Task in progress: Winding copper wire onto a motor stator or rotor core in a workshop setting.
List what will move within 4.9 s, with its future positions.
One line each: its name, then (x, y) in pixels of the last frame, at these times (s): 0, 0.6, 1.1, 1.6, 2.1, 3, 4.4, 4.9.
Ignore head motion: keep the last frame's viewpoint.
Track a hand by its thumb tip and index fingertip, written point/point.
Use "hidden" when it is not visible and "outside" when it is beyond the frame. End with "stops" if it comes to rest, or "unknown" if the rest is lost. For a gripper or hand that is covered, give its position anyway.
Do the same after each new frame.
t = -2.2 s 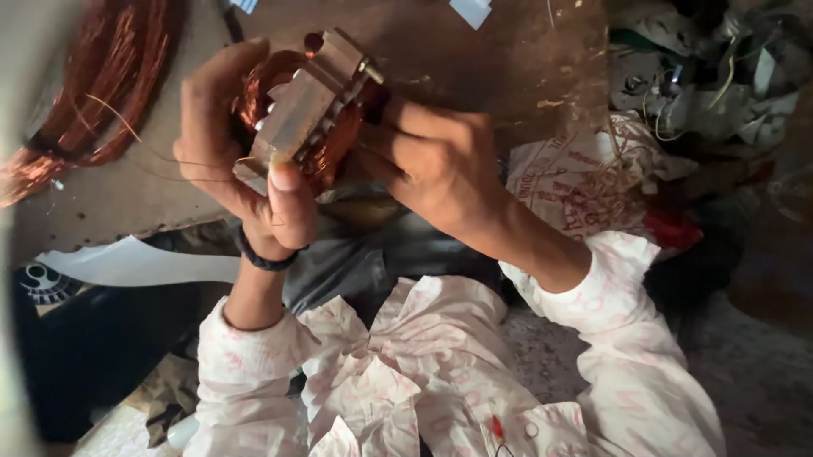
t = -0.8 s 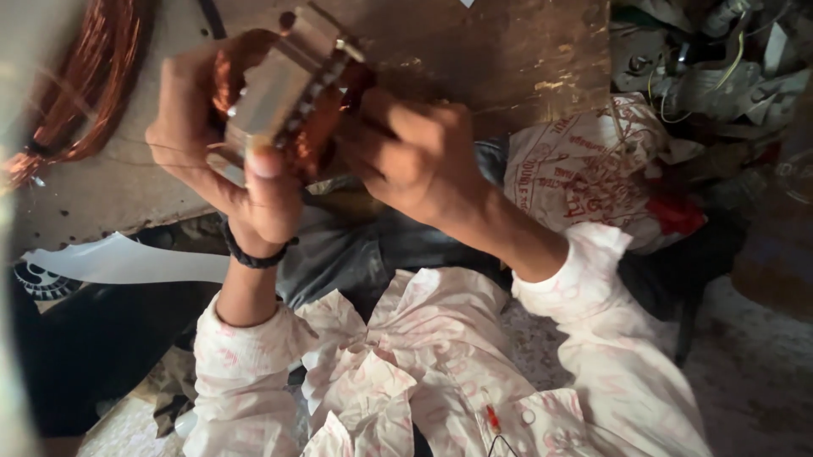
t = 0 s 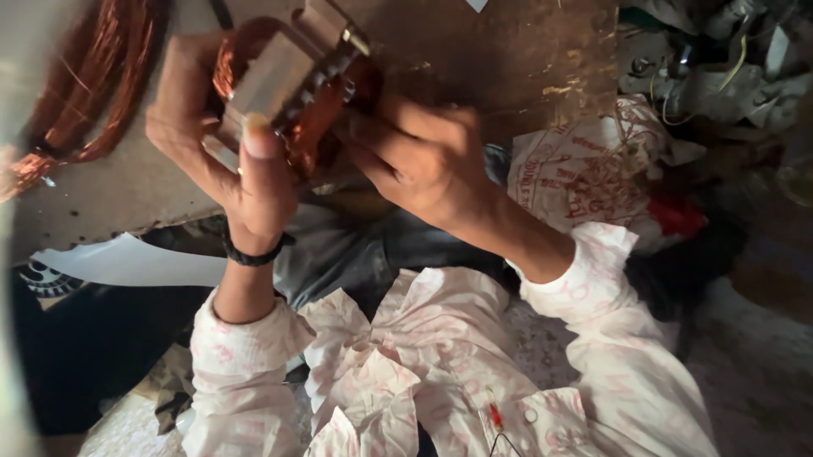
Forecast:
motor stator with copper windings: (292, 86) (317, 68) (319, 68) (314, 77) (320, 80) (309, 72) (288, 123) (297, 106)
left hand: (258, 132)/(251, 45) (301, 51)/(273, 23) (271, 49)/(258, 33) outside/(244, 26) (258, 3)/(252, 35) outside (208, 137)/(190, 72) (209, 65)/(204, 48)
right hand: (353, 138)/(343, 113) (369, 157)/(335, 134) (337, 164)/(316, 147) (315, 170)/(305, 132) (356, 131)/(321, 137) (334, 139)/(308, 139) (335, 175)/(318, 169) (351, 146)/(307, 157)

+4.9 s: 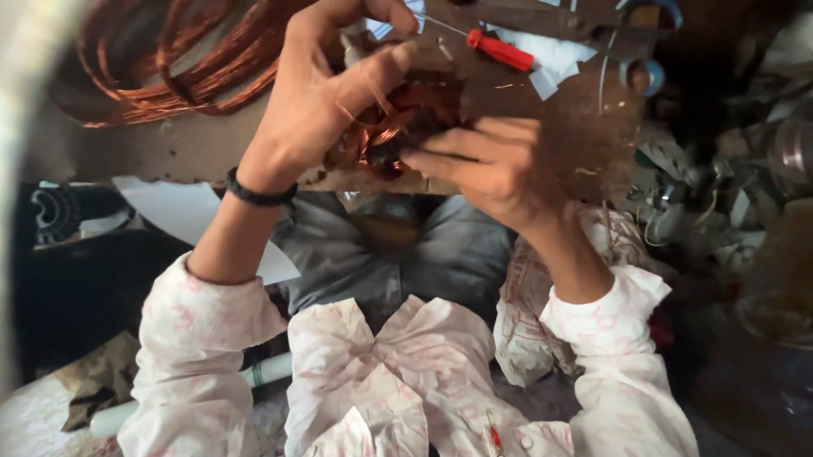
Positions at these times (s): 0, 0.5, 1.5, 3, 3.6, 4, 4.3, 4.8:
motor stator with copper windings: (400, 117) (412, 100) (430, 105) (403, 150) (429, 103) (429, 103) (402, 83) (396, 101)
red-handled screwdriver: (493, 47) (493, 47) (493, 47) (493, 47) (495, 60) (573, 183) (482, 222) (437, 194)
left hand: (403, 57)/(395, 45) (411, 28)/(416, 28) (457, 49)/(436, 50) (378, 79)/(387, 48) (233, 69)/outside (500, 117)/outside (436, 85)/outside (410, 115)/(380, 26)
right hand: (442, 161)/(411, 155) (420, 158)/(401, 137) (543, 174)/(556, 115) (439, 192)/(417, 187) (502, 79)/(510, 47) (583, 194)/(567, 170) (491, 236)/(488, 202) (445, 211)/(434, 173)

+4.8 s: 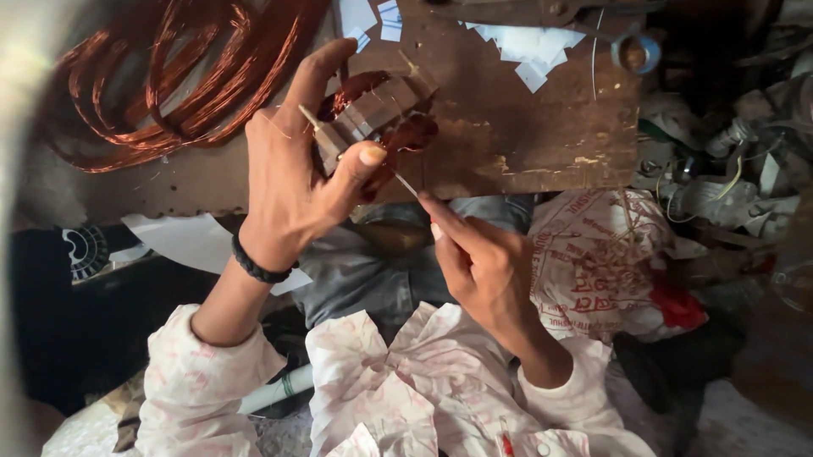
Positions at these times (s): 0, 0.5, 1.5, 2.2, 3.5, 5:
motor stator with copper windings: (377, 121) (370, 119) (378, 124) (366, 112) (404, 95) (450, 84)
red-handled screwdriver: (432, 213) (434, 215) (434, 226) hidden (402, 182) (437, 192)
left hand: (387, 151)/(347, 53) (381, 143)/(355, 59) (404, 158)/(368, 69) (376, 132)/(319, 31) (394, 37)/(370, 24) (478, 88)/(438, 43)
right hand: (442, 228)/(426, 192) (439, 225)/(434, 192) (442, 232)/(432, 199) (396, 184)/(409, 160) (415, 282)/(437, 255) (490, 241)/(502, 266)

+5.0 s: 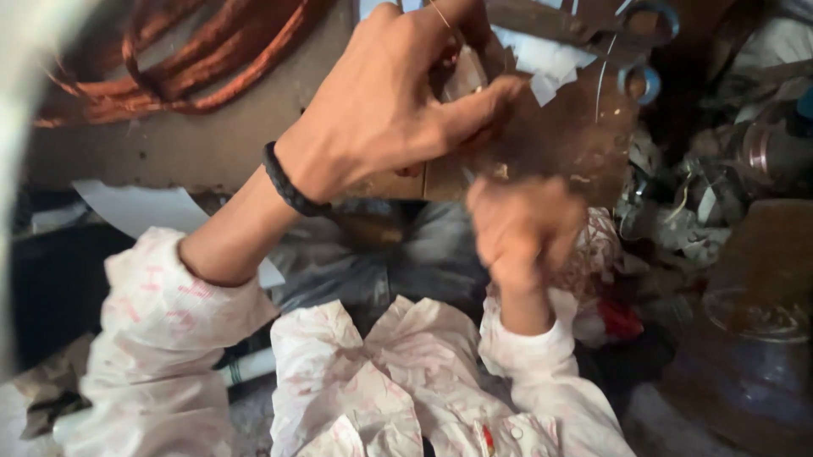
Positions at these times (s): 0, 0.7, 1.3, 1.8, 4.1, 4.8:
motor stator with copper windings: (467, 89) (445, 101) (418, 95) (438, 113) (420, 131) (420, 131)
red-handled screwdriver: (470, 178) (450, 173) (447, 144) (461, 167) (445, 40) (445, 40)
left hand: (506, 93)/(472, 46) (481, 97)/(457, 19) (429, 56)/(414, 34) (461, 72)/(441, 26) unknown
right hand: (506, 233)/(502, 263) (413, 294)/(457, 251) (438, 274)/(489, 229) (448, 272)/(496, 245) (446, 342)/(459, 235) (456, 290)/(518, 243)

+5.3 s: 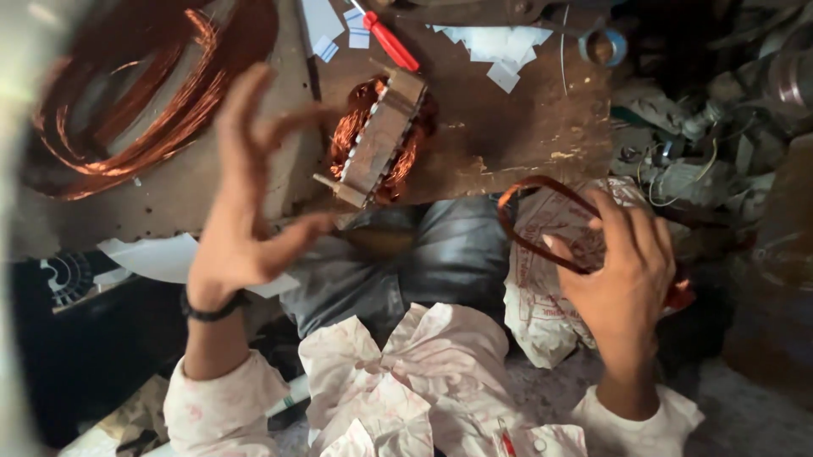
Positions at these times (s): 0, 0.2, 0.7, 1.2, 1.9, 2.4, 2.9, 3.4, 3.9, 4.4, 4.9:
motor stator with copper windings: (379, 140) (383, 144) (376, 157) (387, 156) (372, 160) (367, 159) (379, 157) (376, 157) (372, 149) (371, 151) (359, 132)
small copper wire coil: (559, 228) (533, 213) (467, 156) (441, 148) (434, 131) (439, 158) (449, 152) (459, 147) (458, 173) (456, 175) (459, 181)
small white insulation paper piece: hidden hidden hidden hidden hidden hidden hidden hidden hidden (519, 176) (530, 193)
left hand: (306, 196)/(243, 88) (377, 219)/(314, 97) (269, 215)/(293, 181) (301, 217)/(316, 165) (300, 155)/(306, 140) (320, 177)/(335, 147) (341, 162)/(350, 135) (332, 156)/(330, 146) (330, 227)/(318, 190) (359, 225)/(325, 170) (370, 223)/(336, 162)
right hand: (550, 235)/(594, 189) (533, 228)/(571, 177) (460, 150)/(456, 107) (432, 147)/(436, 71) (434, 165)/(426, 156) (426, 178)/(426, 167) (432, 161)/(435, 157) (431, 162)/(429, 154) (581, 114)/(583, 89) (520, 192)/(528, 183) (531, 195)/(542, 182)

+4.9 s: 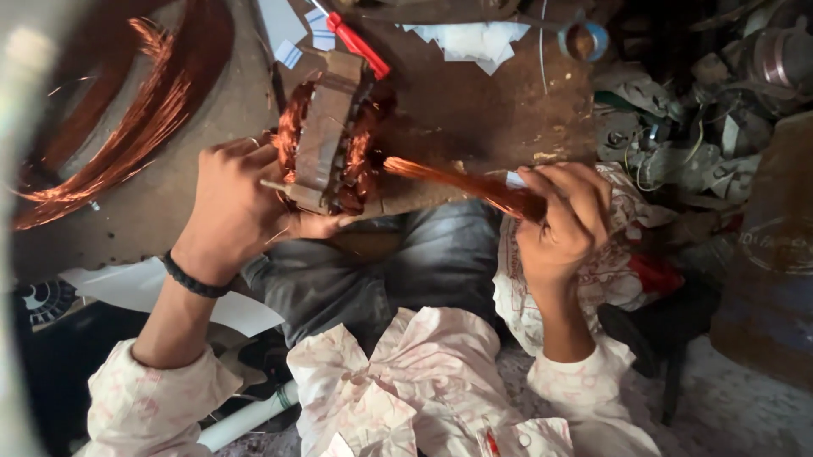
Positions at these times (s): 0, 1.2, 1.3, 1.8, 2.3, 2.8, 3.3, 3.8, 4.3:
motor stator with copper windings: (327, 133) (324, 141) (324, 141) (328, 141) (329, 137) (337, 152) (331, 149) (320, 167) (331, 151)
small copper wire coil: (438, 175) (443, 135) (444, 136) (446, 140) (443, 149) (440, 151) (443, 137) (427, 180) (399, 145)
small white insulation paper piece: (516, 180) (377, 150) (376, 149) hidden hidden hidden hidden hidden hidden
left hand: (350, 227)/(307, 166) (344, 231)/(299, 165) (345, 228)/(299, 164) (342, 236)/(290, 175) (339, 228)/(290, 175) (309, 203)/(293, 169) (336, 227)/(298, 163) (303, 218)/(287, 156) (331, 216)/(217, 110)
right hand: (517, 181)/(526, 167) (394, 164)/(404, 165) (393, 164)/(408, 169) (389, 178)/(406, 181) (388, 158)/(397, 156) (394, 165)/(394, 160) (396, 149)/(400, 147) (396, 238)/(389, 232) (422, 152)/(419, 109)

